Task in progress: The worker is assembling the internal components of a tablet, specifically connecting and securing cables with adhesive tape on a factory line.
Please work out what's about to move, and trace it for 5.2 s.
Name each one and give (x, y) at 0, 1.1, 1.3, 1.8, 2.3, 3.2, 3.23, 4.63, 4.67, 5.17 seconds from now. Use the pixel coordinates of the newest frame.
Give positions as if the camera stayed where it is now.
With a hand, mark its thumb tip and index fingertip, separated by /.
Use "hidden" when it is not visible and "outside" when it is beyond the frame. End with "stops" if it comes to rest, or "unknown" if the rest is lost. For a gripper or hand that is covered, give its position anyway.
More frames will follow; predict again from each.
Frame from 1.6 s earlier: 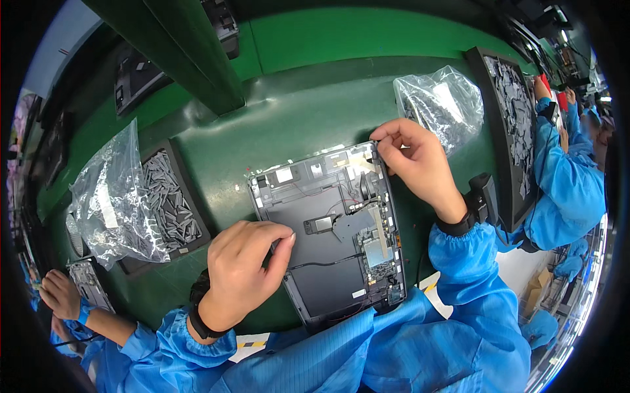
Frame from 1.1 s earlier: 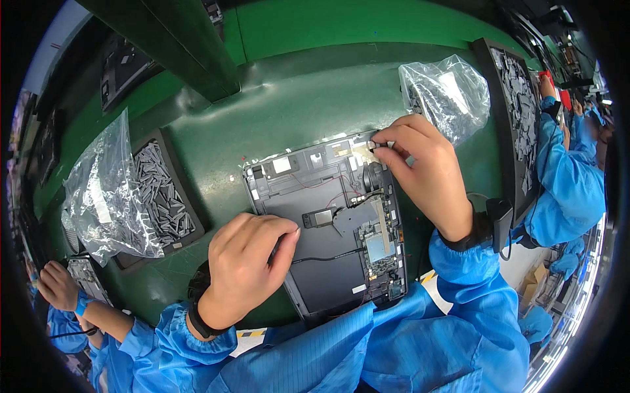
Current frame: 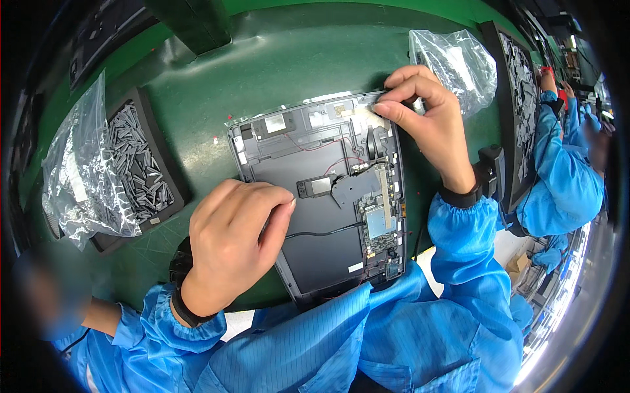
thin gray button strip: hidden hidden hidden hidden (363, 182) (363, 98) stops
right hand: (379, 108)/(384, 96) (387, 111)/(382, 89) (387, 111)/(382, 91) (390, 106)/(385, 85) (384, 186)/(374, 164) (384, 109)/(390, 103) (385, 110)/(391, 104) (378, 101)/(383, 96) (379, 102)/(384, 96) (383, 109)/(388, 104)

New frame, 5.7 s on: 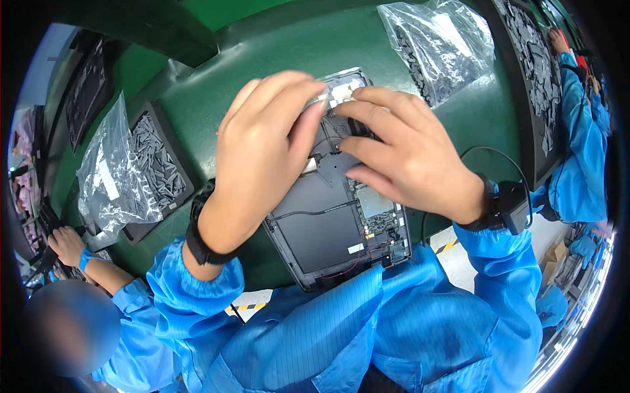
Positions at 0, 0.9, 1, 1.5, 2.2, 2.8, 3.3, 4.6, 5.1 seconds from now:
flat gray cover plate: (337, 167) (358, 102) (352, 98) (350, 92) (348, 91) (351, 90) (350, 90) (355, 116) (356, 112)
left hand: (318, 108)/(319, 91) (348, 93)/(351, 79) (329, 74)/(330, 58) (319, 87)/(321, 78) (321, 87)/(331, 73) (323, 86)/(334, 72) (318, 87)/(333, 71) (332, 79)/(330, 69) (340, 80)/(332, 73)
right hand: (363, 173)/(357, 148) (384, 135)/(372, 118) (382, 129)/(371, 113) (372, 123)/(365, 114) (373, 123)/(365, 117) (378, 121)/(370, 115) (374, 125)/(367, 114) (373, 145)/(374, 139) (376, 137)/(370, 129)

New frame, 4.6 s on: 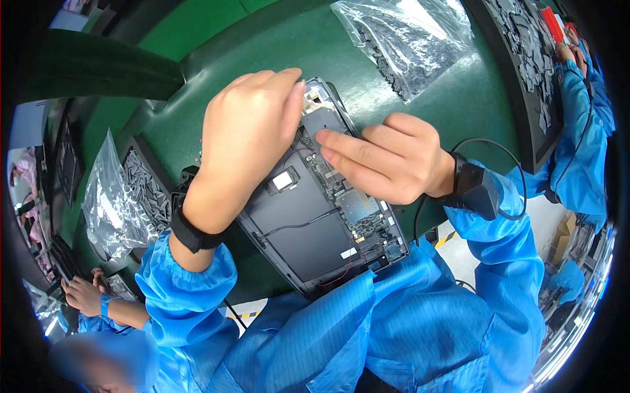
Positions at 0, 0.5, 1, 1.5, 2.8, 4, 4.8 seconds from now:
flat gray cover plate: (323, 126) (325, 120) (313, 102) (312, 99) (316, 94) (325, 91) (325, 98)
left hand: (296, 91)/(294, 80) (305, 89)/(296, 83) (283, 92)/(286, 82) (277, 99)/(287, 82) (255, 259)/(235, 216) (277, 214)/(272, 183) (270, 230)/(253, 185)
right hand: (347, 151)/(345, 147) (350, 143)/(341, 137) (343, 135)/(334, 127) (340, 131)/(328, 122) (323, 106)/(324, 66) (319, 106)/(313, 64) (324, 116)/(314, 57)

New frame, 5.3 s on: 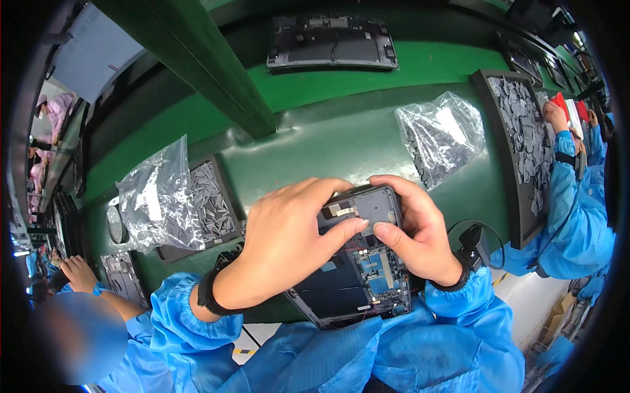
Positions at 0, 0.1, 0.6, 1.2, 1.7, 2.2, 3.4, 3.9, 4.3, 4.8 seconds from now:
open gray tablet chassis: (338, 260) (341, 261) (342, 257) (335, 235) (416, 111) (435, 42) (408, 39) stops
open gray tablet chassis: (332, 44) (332, 44) (332, 44) (332, 44) (332, 44) (301, 52) (395, 148) (347, 241) stops
flat gray cover plate: (376, 209) (378, 211) (374, 211) (328, 164) hidden hidden hidden hidden hidden hidden
flat gray cover plate: hidden hidden hidden hidden hidden hidden hidden (424, 172) (406, 180) (382, 189)
left hand: (352, 228)/(341, 186) (356, 231)/(340, 196) (353, 234)/(338, 193) (309, 161)/(317, 169) (310, 108)/(319, 111) (307, 69)/(304, 75) (333, 156)/(336, 141) (305, 256)/(304, 233) (273, 239)/(267, 227) (217, 220)/(214, 209)
right hand: (373, 230)/(369, 181) (372, 230)/(371, 183) (373, 232)/(376, 171) (428, 275)/(402, 238) (495, 110)/(486, 99) (474, 34)/(469, 36) (505, 101)/(496, 90) (414, 174)/(409, 163) (383, 184)/(384, 172) (374, 243)/(374, 219)

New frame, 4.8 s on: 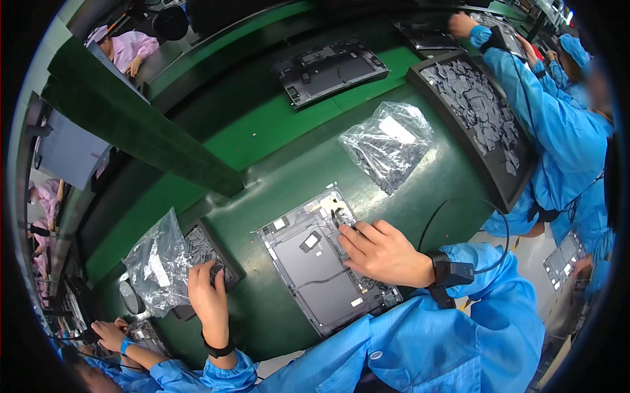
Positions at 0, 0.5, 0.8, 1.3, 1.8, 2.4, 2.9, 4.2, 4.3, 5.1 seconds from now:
flat gray cover plate: (343, 210) (322, 225) stops
thin gray button strip: hidden hidden hidden hidden hidden hidden hidden (327, 243) (328, 243) (324, 194)
small dark button piece: hidden hidden hidden (369, 167) (358, 179) (338, 193) hidden hidden hidden hidden
left hand: (217, 273)/(212, 265) (217, 271)/(213, 269) (216, 271)/(210, 271) (214, 267)/(209, 267) (210, 268)/(207, 269) (304, 272)/(300, 268) (307, 269)/(302, 267) (319, 246)/(315, 226) (320, 245)/(315, 224) (313, 202)/(313, 195)
right hand: (353, 257)/(346, 237) (374, 170)/(371, 167) (370, 170)/(368, 167) (373, 161)/(370, 167) (364, 175)/(357, 170) (341, 193)/(342, 188) (345, 195)/(339, 183) (334, 238)/(330, 235) (336, 238)/(332, 234) (338, 196)/(338, 191)

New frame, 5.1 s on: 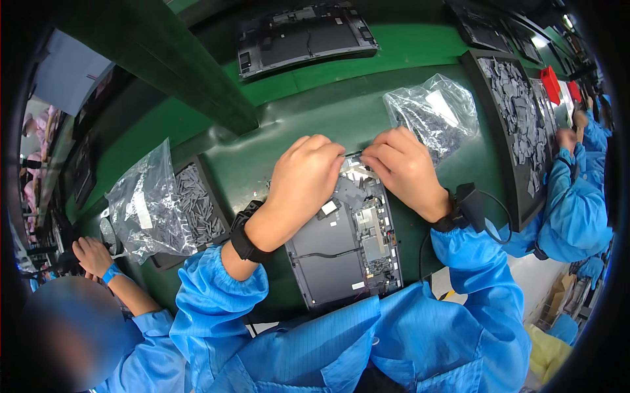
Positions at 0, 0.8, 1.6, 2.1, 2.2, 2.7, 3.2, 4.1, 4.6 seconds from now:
open gray tablet chassis: (338, 233) (338, 233) (338, 233) (338, 233) (338, 233) (338, 233) (338, 233) (347, 234) (384, 86)
flat gray cover plate: (350, 194) (350, 194) (358, 192) (367, 170) (364, 167) (364, 166) (365, 168) hidden hidden
left hand: (338, 160)/(339, 153) (341, 167)/(343, 156) (341, 186)/(336, 182) (344, 148)/(345, 138) (342, 158)/(346, 145) (345, 162)/(350, 154) (341, 167)/(351, 155) (305, 239)/(304, 220) (357, 143)/(350, 121)
right hand: (368, 160)/(370, 155) (369, 164)/(370, 160) (377, 205)/(379, 182) (385, 192)/(377, 182) (382, 189)/(376, 180) (381, 191)/(372, 179) (380, 205)/(370, 181) (422, 234)/(412, 201) (460, 133)/(450, 107)

